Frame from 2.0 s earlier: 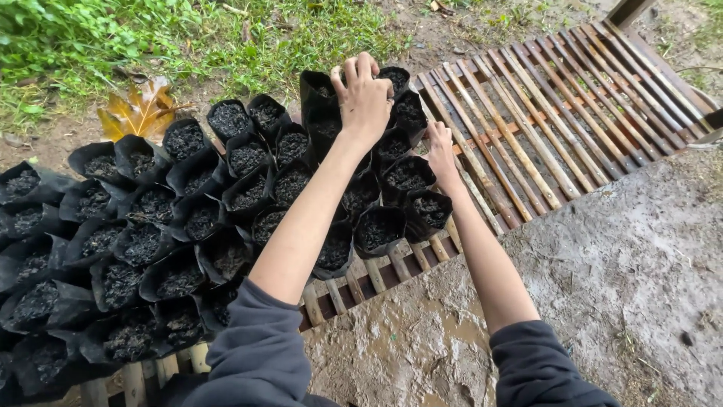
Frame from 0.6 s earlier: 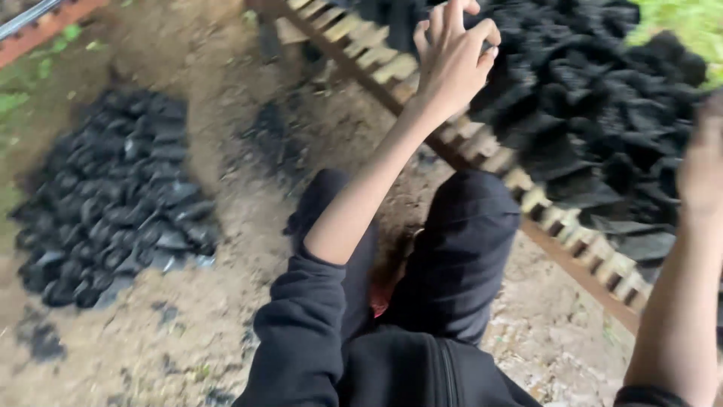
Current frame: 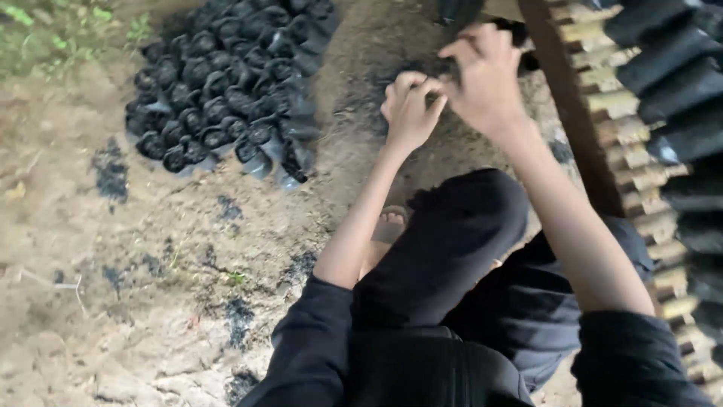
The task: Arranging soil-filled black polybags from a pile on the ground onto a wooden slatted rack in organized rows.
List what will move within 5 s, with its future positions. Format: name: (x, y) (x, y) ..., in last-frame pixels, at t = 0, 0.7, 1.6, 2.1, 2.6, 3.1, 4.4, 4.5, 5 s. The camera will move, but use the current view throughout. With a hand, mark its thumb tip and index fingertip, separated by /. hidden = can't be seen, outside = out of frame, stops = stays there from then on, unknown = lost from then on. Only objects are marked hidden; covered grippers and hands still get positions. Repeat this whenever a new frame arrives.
soil-filled black polybag: (293, 170) (293, 170) (293, 170) (275, 162) (330, 100) (530, 67) outside outside outside
left hand: (447, 95)/(445, 92) (282, 169)/(272, 179) (268, 180)/(267, 184) (260, 167)/(258, 175) (319, 94)/(315, 107) (568, 40)/(546, 56) outside outside outside
right hand: (443, 74)/(446, 53) (306, 159)/(297, 150) (305, 164)/(295, 152) (303, 174)/(299, 145) (308, 140)/(311, 131) (494, 106)/(506, 64) outside outside outside

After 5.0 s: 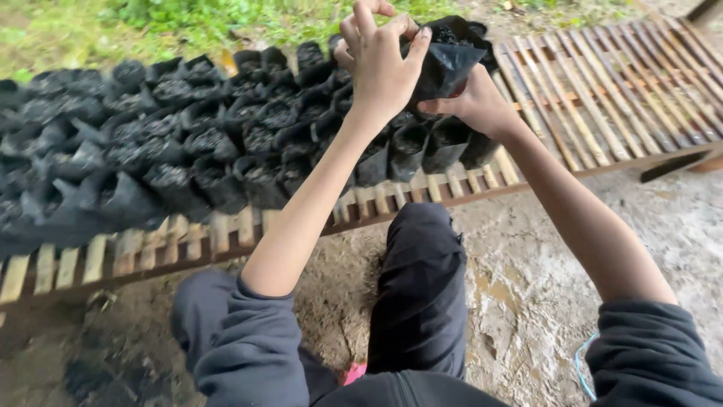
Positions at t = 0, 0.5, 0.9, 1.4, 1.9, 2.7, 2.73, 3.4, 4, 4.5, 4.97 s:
soil-filled black polybag: (446, 66) (562, 22) (524, 55) (499, 48) (503, 47) (500, 48) (499, 48) (495, 52) (486, 46) (486, 46) hidden
left hand: (424, 31)/(411, 49) (519, 44)/(515, 26) (490, 42)/(493, 24) (487, 38)/(491, 21) (489, 40)/(492, 23) (469, 27)/(472, 20) (469, 27)/(473, 20) (453, 28)/(461, 20) (420, 38)/(415, 26) (290, 85)/(287, 70) (56, 252)/(49, 238)
right hand: (417, 106)/(423, 78) (521, 51)/(533, 40) (492, 73)/(514, 63) (479, 73)/(490, 62) (500, 74)/(502, 52) (487, 76)/(497, 58) (486, 73)/(497, 59) (482, 77)/(497, 63) (522, 73)/(523, 59) (456, 49)/(457, 32) (247, 98)/(237, 82)

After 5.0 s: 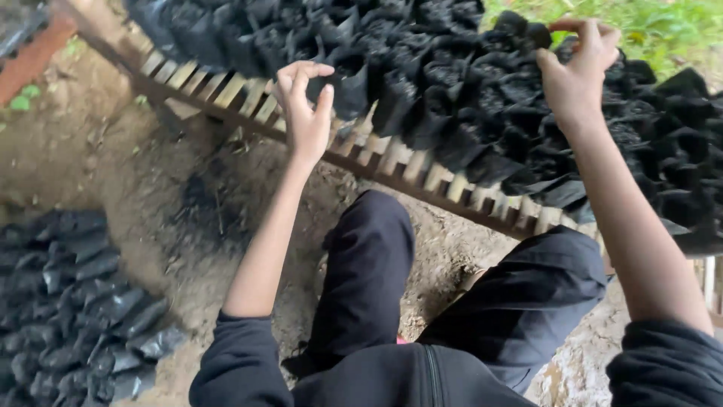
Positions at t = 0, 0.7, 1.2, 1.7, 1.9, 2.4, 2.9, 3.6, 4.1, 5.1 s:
soil-filled black polybag: hidden (167, 332) (167, 332) (164, 325) (163, 309) (193, 247) (231, 172) (431, 117) (716, 144) outside
left hand: (326, 89)/(331, 74) (174, 354)/(165, 357) (130, 368)/(138, 374) (150, 348)/(156, 347) (141, 334)/(148, 335) (141, 280)/(147, 292) (197, 210)/(179, 205) (441, 145)/(416, 115) outside outside
right hand: (546, 53)/(554, 33) (202, 249)/(187, 243) (188, 337)/(166, 323) (191, 339)/(180, 316) (186, 343)/(177, 310) (189, 290)/(178, 257) (237, 206)/(234, 170) (437, 165)/(443, 110) (717, 181)/outside outside

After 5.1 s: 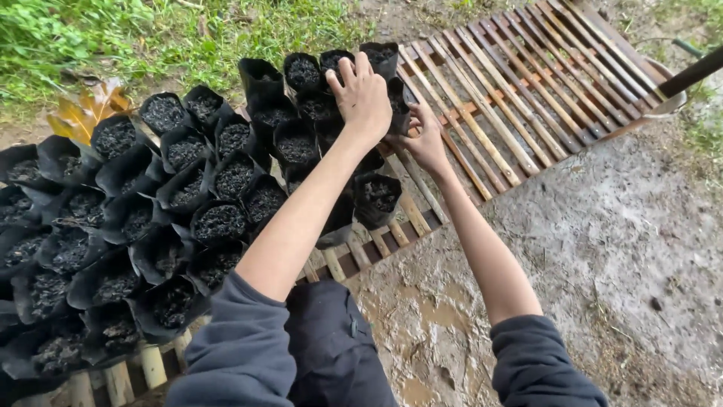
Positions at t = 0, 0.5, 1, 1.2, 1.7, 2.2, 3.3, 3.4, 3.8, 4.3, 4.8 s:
soil-filled black polybag: (396, 107) (380, 130) (371, 130) (373, 133) (376, 133) (373, 133) hidden hidden hidden hidden hidden
left hand: (374, 99)/(377, 100) (346, 73)/(337, 78) (330, 93)/(328, 96) (329, 96)/(329, 101) (304, 103)/(303, 105) (291, 109)/(290, 112) outside outside outside outside outside
right hand: (386, 137)/(405, 105) (384, 163)/(393, 128) (385, 165)/(386, 131) (387, 167)/(386, 132) (384, 164)/(390, 155) (374, 163)/(388, 151) outside outside outside outside outside

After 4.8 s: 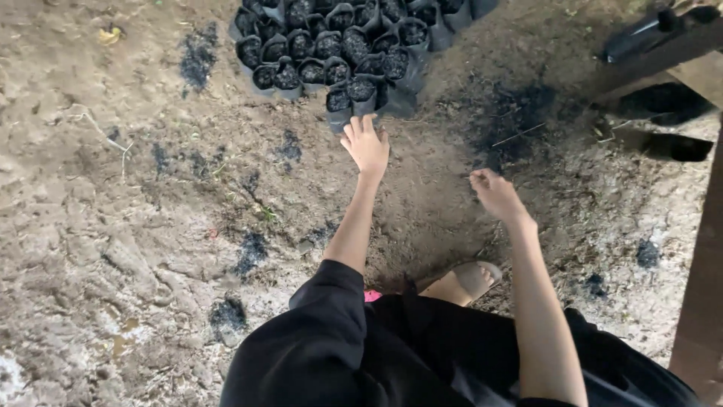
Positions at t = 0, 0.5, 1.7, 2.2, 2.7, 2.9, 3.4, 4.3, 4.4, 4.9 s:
soil-filled black polybag: (398, 102) (406, 100) outside outside outside outside outside outside outside outside
left hand: (379, 132)/(374, 120) (390, 115)/(389, 114) outside outside outside outside outside outside outside outside
right hand: (470, 177)/(473, 175) (462, 194)/(465, 185) outside outside outside outside outside outside outside outside

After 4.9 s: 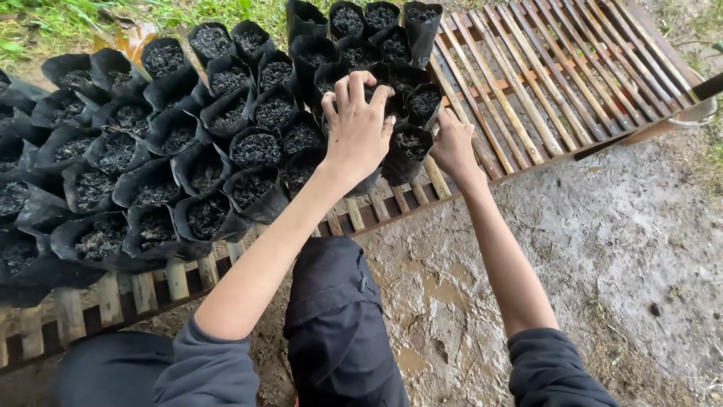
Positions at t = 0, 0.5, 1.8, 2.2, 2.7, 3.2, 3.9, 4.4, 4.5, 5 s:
soil-filled black polybag: (424, 106) (409, 108) stops
left hand: (389, 119)/(386, 97) (351, 125)/(340, 87) outside outside outside outside outside outside outside outside
right hand: (421, 132)/(423, 122) (432, 133)/(434, 101) outside outside outside outside outside outside outside (50, 381)/(39, 325)

